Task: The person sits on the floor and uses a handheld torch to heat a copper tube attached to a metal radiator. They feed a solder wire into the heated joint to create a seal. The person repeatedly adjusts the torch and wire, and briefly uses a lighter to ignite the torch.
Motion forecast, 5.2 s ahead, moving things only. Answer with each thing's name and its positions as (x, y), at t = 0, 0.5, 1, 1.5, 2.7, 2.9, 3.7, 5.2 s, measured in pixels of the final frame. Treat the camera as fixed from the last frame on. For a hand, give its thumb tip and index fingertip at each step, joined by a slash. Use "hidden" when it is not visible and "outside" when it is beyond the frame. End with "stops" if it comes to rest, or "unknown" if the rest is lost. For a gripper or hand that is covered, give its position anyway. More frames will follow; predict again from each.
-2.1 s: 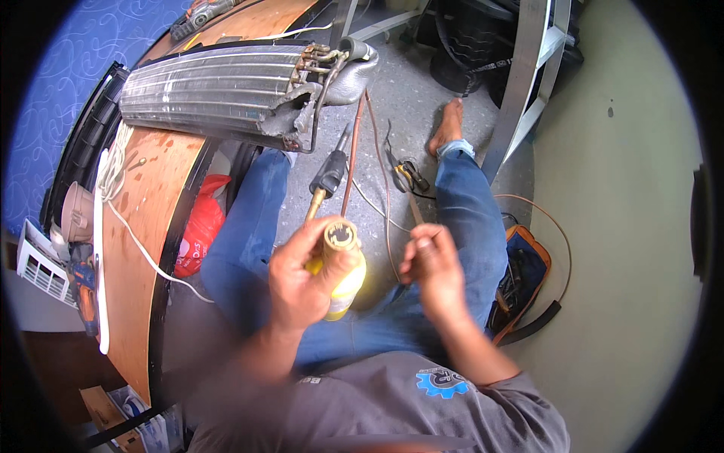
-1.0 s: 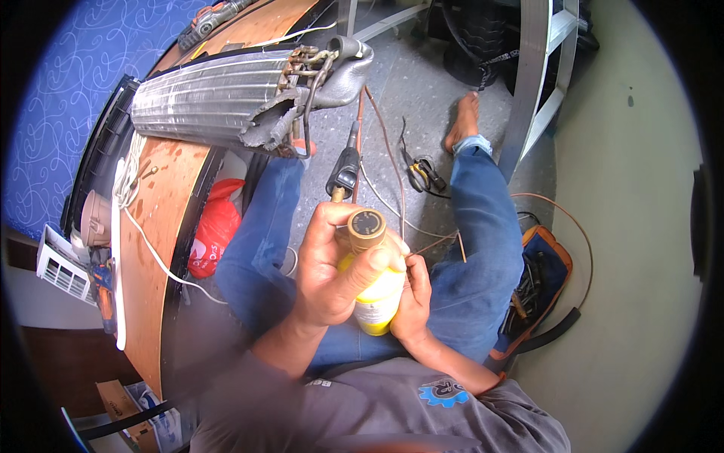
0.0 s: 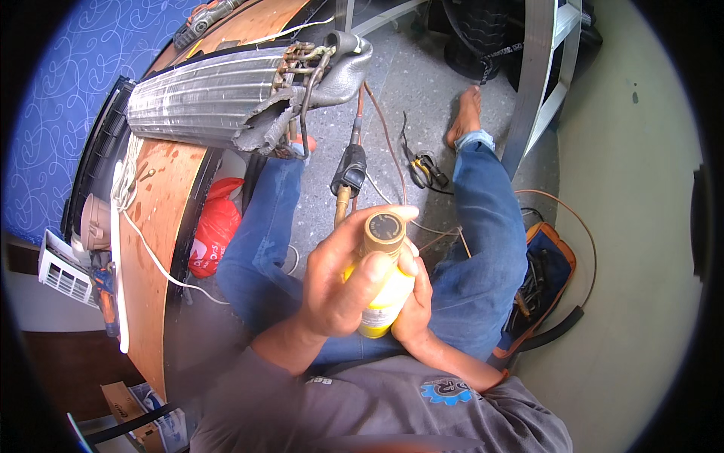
gas torch with yellow canister: (385, 276) (378, 272) (371, 274) (366, 274) (358, 278) stops
thin bent solder rod: (441, 237) (438, 235) (431, 238) (427, 237) (417, 235) stops
left hand: (383, 255)/(403, 220) (389, 250)/(382, 221) (366, 254)/(388, 217) (369, 256)/(375, 217) (351, 255)/(376, 205) (348, 248)/(381, 207) (351, 251)/(381, 209) (335, 248)/(371, 208)

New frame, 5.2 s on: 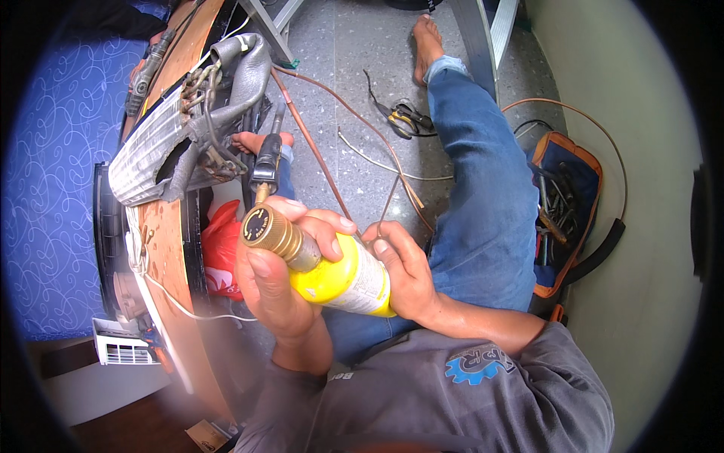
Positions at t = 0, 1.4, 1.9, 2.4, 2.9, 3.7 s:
left hand: (240, 271)/(297, 203) (235, 268)/(289, 204) (243, 274)/(285, 206) (241, 276)/(286, 204) (245, 277)/(287, 204) (253, 278)/(294, 206)

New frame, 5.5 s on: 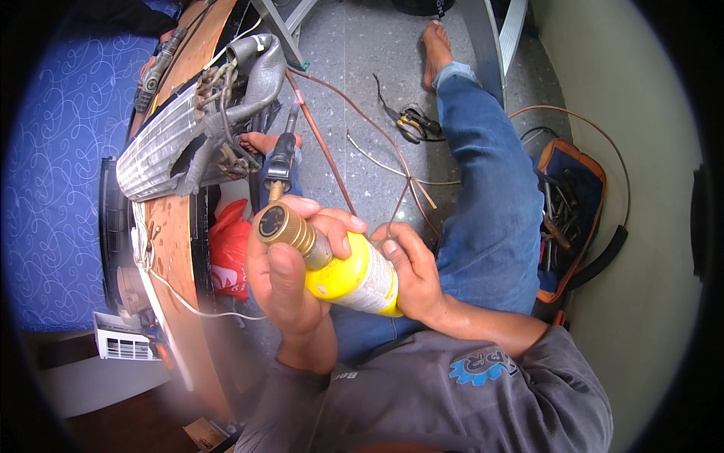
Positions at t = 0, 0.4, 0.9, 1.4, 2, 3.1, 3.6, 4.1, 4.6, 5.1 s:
left hand: (264, 266)/(309, 201) (269, 267)/(309, 200) (269, 268)/(310, 201) (270, 269)/(310, 203) (271, 271)/(311, 204) (268, 269)/(310, 203) (270, 268)/(311, 204) (268, 268)/(311, 203) (248, 268)/(301, 205) (247, 265)/(299, 202)

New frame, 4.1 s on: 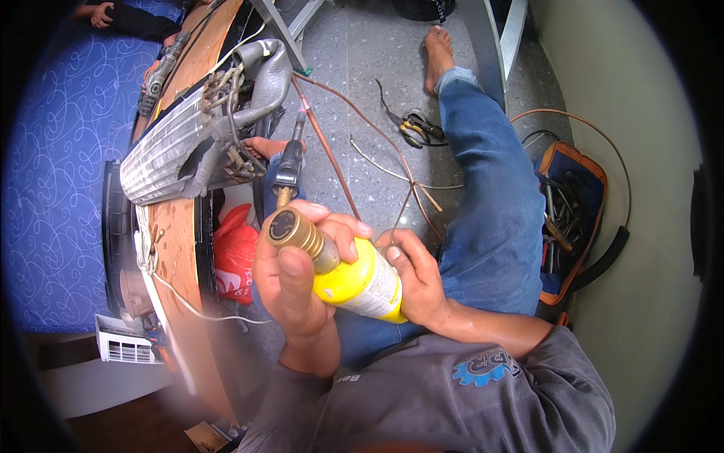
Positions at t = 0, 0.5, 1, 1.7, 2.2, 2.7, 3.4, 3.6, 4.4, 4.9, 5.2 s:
gas torch with yellow canister: (343, 271) (332, 275) (331, 273) (328, 274) (328, 274) (330, 274) (329, 273) (329, 273) (315, 277) (292, 280) (297, 275)
thin bent solder rod: (406, 200) (403, 208) (402, 205) (401, 202) (398, 203) (397, 203) (397, 204) (397, 204) (480, 155) (471, 154) (453, 150)
left hand: (276, 268)/(318, 206) (256, 269)/(308, 208) (256, 266)/(306, 205) unknown
right hand: (393, 250)/(379, 244) (391, 254)/(377, 246) (390, 254)/(376, 243) (390, 254)/(376, 241) (389, 253)/(375, 242) (388, 255)/(375, 246) (388, 254)/(374, 245) (388, 254)/(374, 245) (451, 204)/(433, 191) (446, 209)/(428, 198) (442, 212)/(423, 198)

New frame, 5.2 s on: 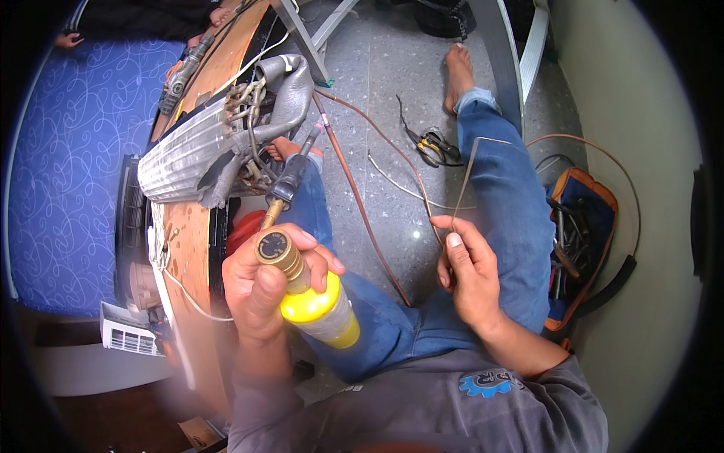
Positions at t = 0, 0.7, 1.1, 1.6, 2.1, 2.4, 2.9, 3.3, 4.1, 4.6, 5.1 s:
thin bent solder rod: (467, 176) (425, 185) (435, 165) (423, 167) (386, 134) (363, 99) (366, 102) (358, 105) stops
right hand: (452, 236)/(434, 221) (449, 232)/(436, 226) (462, 213)/(445, 208) (455, 213)/(440, 211) (437, 143)/(433, 149) (402, 99)/(406, 110) (404, 100)/(401, 109) (399, 104)/(397, 111) (390, 105)/(386, 111) stops

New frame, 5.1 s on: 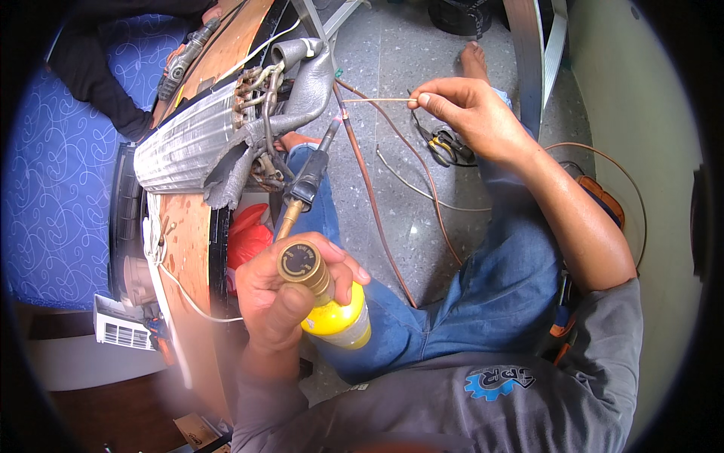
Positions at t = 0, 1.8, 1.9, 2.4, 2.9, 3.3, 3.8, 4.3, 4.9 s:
thin bent solder rod: (377, 100) (390, 93) (390, 93) (389, 93) (385, 95) (382, 96) (380, 99) stops
left hand: (289, 301)/(338, 249) (301, 302)/(298, 250) (293, 304)/(295, 248) (291, 303)/(298, 246) (296, 303)/(303, 245) stops

